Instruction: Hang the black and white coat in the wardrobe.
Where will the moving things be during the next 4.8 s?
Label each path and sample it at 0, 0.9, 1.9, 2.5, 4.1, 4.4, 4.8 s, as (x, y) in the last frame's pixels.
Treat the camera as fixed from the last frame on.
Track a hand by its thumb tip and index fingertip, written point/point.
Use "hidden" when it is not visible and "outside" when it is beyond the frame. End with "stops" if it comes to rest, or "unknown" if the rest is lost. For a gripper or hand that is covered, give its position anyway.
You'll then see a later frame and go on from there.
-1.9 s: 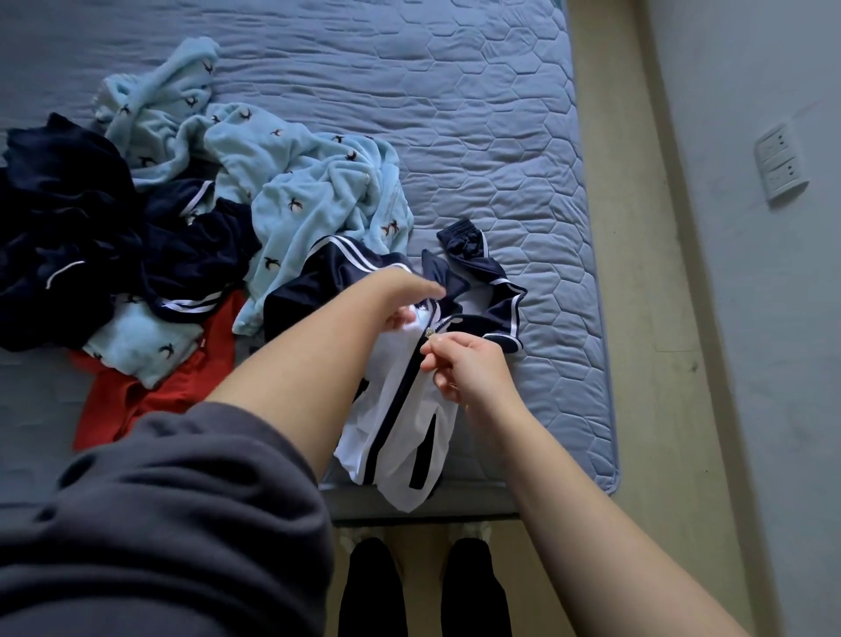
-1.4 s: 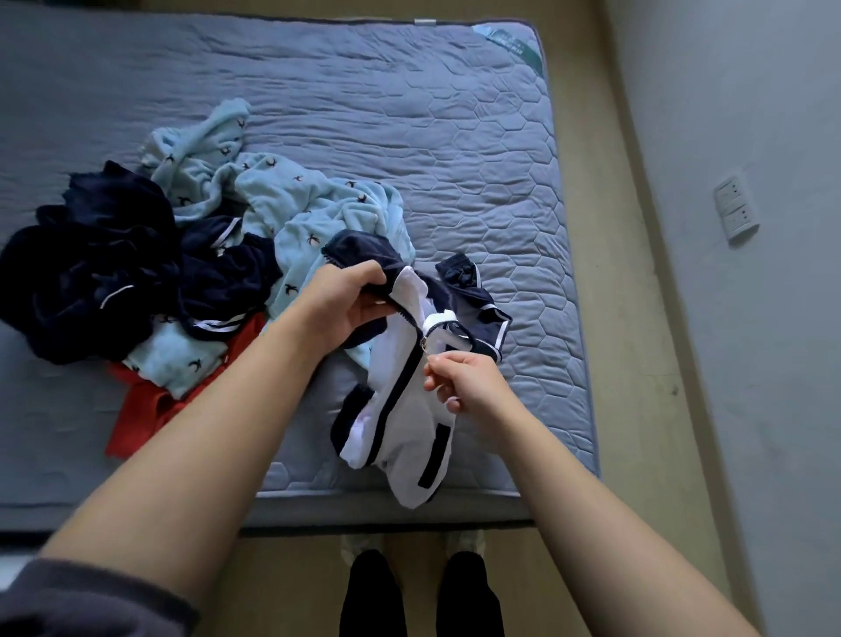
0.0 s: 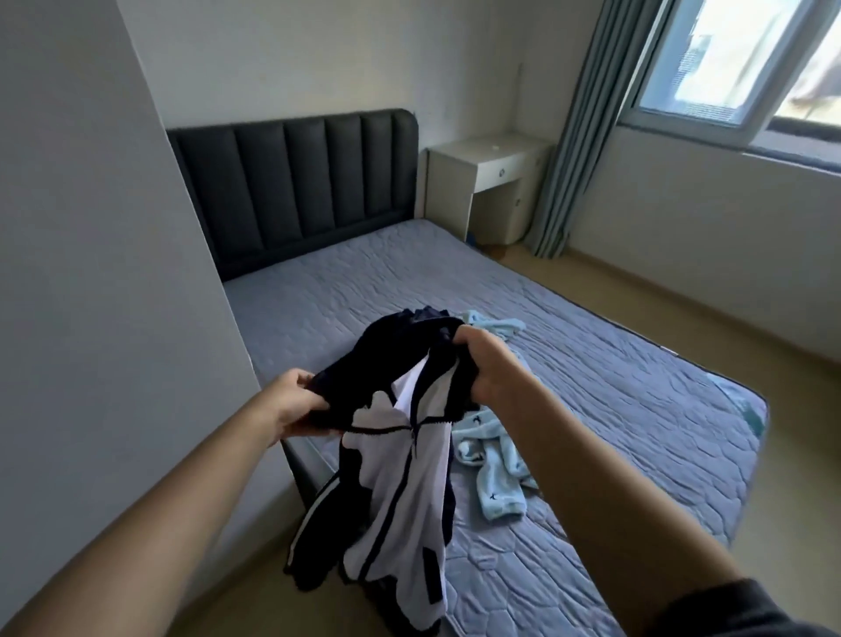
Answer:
left hand: (326, 407)/(325, 391) (282, 326)/(306, 348) unknown
right hand: (451, 351)/(451, 344) (435, 334)/(431, 331) unknown

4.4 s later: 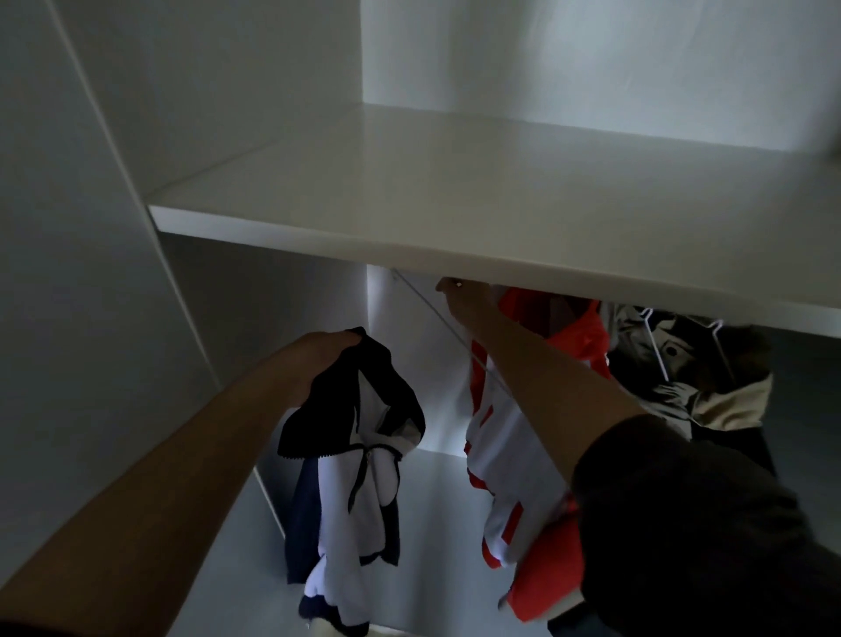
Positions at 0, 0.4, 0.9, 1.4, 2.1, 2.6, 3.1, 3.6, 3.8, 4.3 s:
black and white zip coat: (355, 466) (356, 501) (334, 634) outside outside outside outside outside outside outside
white wire hanger: (444, 309) (478, 357) (528, 603) outside outside outside outside outside outside outside
left hand: (365, 331)/(362, 355) (375, 356)/(377, 382) (384, 439)/(379, 441) (573, 608)/outside outside outside (639, 593)/outside outside outside (716, 632)/outside
right hand: (442, 290)/(436, 298) (482, 345)/(468, 350) (586, 545)/(566, 618) outside outside outside outside outside outside outside

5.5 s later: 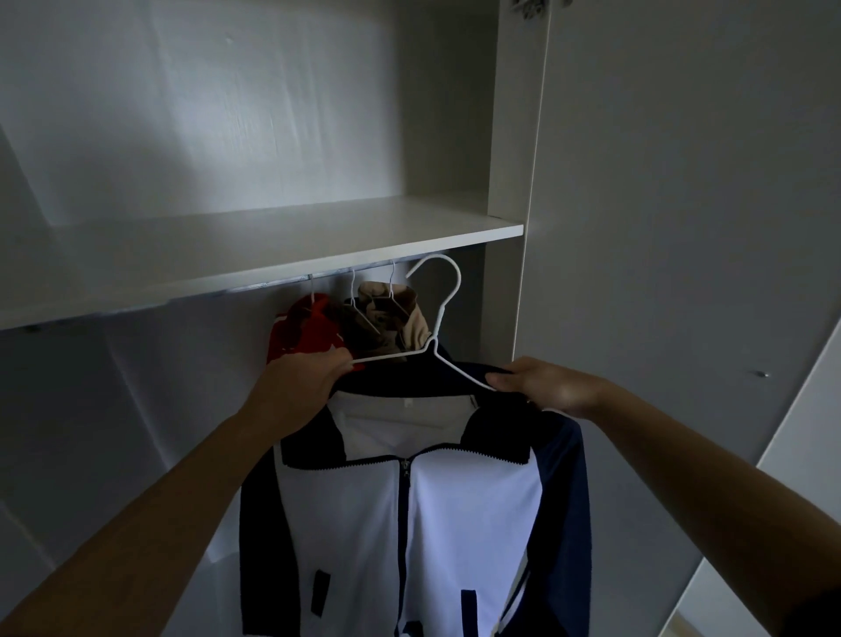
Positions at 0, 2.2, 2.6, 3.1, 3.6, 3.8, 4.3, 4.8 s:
black and white zip coat: (410, 506) (266, 399) (274, 402) (281, 412) (270, 425) (263, 428) (262, 431) (266, 419)
white wire hanger: (432, 347) (248, 304) (255, 310) (262, 321) stops
left hand: (343, 365)/(339, 379) (250, 381)/(252, 381) (253, 396)/(254, 404) (260, 403)/(264, 410) (230, 412)/(235, 421) (228, 413)/(231, 423) (252, 419)/(245, 422) (257, 421)/(255, 429)
right hand: (481, 377)/(492, 402) (241, 310)/(236, 310) (249, 319)/(251, 314) (257, 329)/(260, 326) (257, 396)/(246, 392) (233, 405)/(225, 407) (230, 401)/(239, 404) (234, 359)/(241, 367)

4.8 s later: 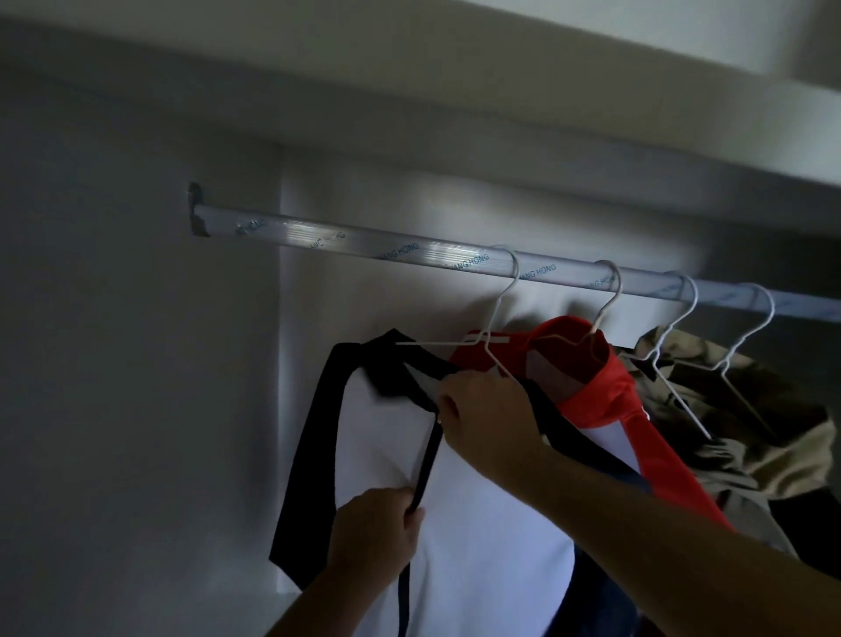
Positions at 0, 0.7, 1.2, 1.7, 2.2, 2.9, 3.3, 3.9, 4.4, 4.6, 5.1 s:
black and white zip coat: (440, 499) (461, 482) (461, 464) (471, 467) (457, 485) (490, 521) (473, 469) (454, 495) stops
red and white jacket: (618, 433) (618, 433) (618, 433) (618, 433) (618, 433) (618, 433) (593, 489) (545, 507) stops
beige hoodie: (716, 479) (716, 479) (716, 479) (716, 479) (716, 479) (716, 479) (716, 479) (716, 479) (705, 505) (667, 499) (759, 635)
black and tan jacket: (788, 453) (788, 453) (788, 453) (788, 453) (788, 453) (788, 453) (788, 453) (788, 453) (802, 543) (765, 552) outside
left hand: (427, 499)/(417, 506) (408, 340)/(406, 355) (391, 312)/(395, 314) (413, 304)/(410, 301) (412, 365)/(406, 373) (506, 297)/(498, 273) (485, 253)/(498, 214) (520, 290)/(502, 265) (684, 304)/(659, 320) (660, 311)/(647, 321) outside
right hand: (444, 385)/(447, 402) (502, 353)/(505, 343) (525, 349)/(519, 322) (546, 335)/(530, 326) (496, 374)/(500, 388) (664, 359)/(664, 346) (575, 352)/(575, 341) (689, 321)/(707, 314) (753, 412)/(744, 411) (750, 406)/(740, 410) outside

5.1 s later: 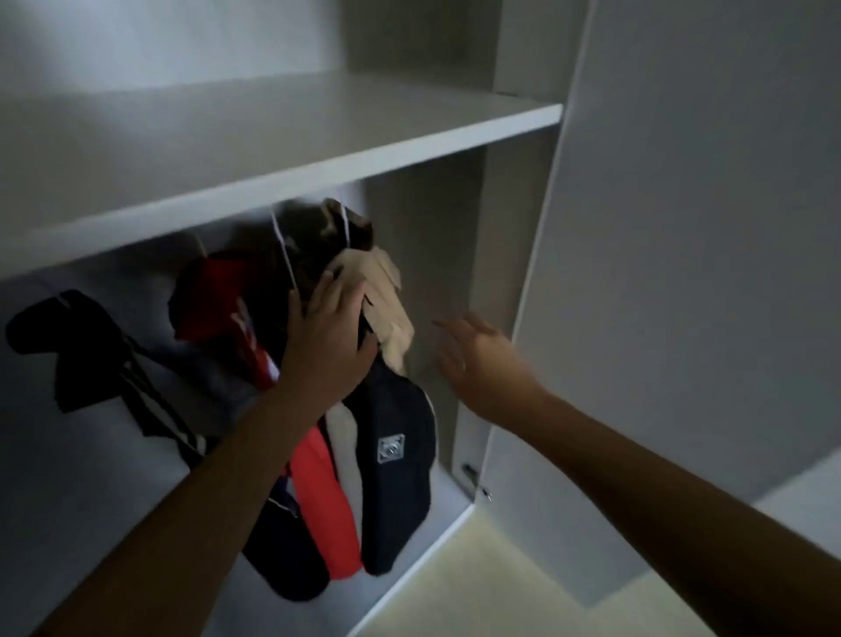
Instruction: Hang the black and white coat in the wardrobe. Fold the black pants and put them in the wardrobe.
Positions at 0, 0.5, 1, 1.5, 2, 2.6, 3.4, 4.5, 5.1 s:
left hand: (372, 329)/(359, 276) outside unknown
right hand: (441, 352)/(433, 318) outside unknown

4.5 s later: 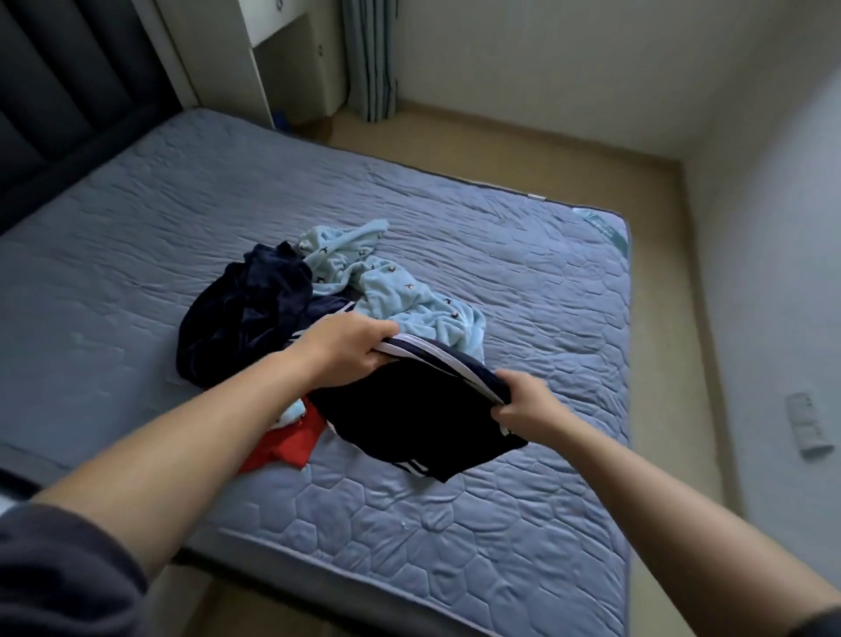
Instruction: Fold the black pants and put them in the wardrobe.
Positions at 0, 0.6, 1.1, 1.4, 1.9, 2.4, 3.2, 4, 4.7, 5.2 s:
black pants with white stripes: (414, 407) (553, 409) (699, 490) (594, 432) (583, 417) (645, 448) (601, 314) (790, 188) (630, 398) (671, 397)
left hand: (396, 352)/(379, 347) (482, 300)/(511, 260) (750, 183)/(752, 201) (645, 196)/(722, 175) (704, 62)/(770, 66) (696, 228)/outside unknown
right hand: (500, 409)/(484, 398) (764, 247)/(766, 209) outside/(835, 172) (789, 270)/(789, 262) (668, 339)/(707, 328) (793, 251)/outside outside unknown

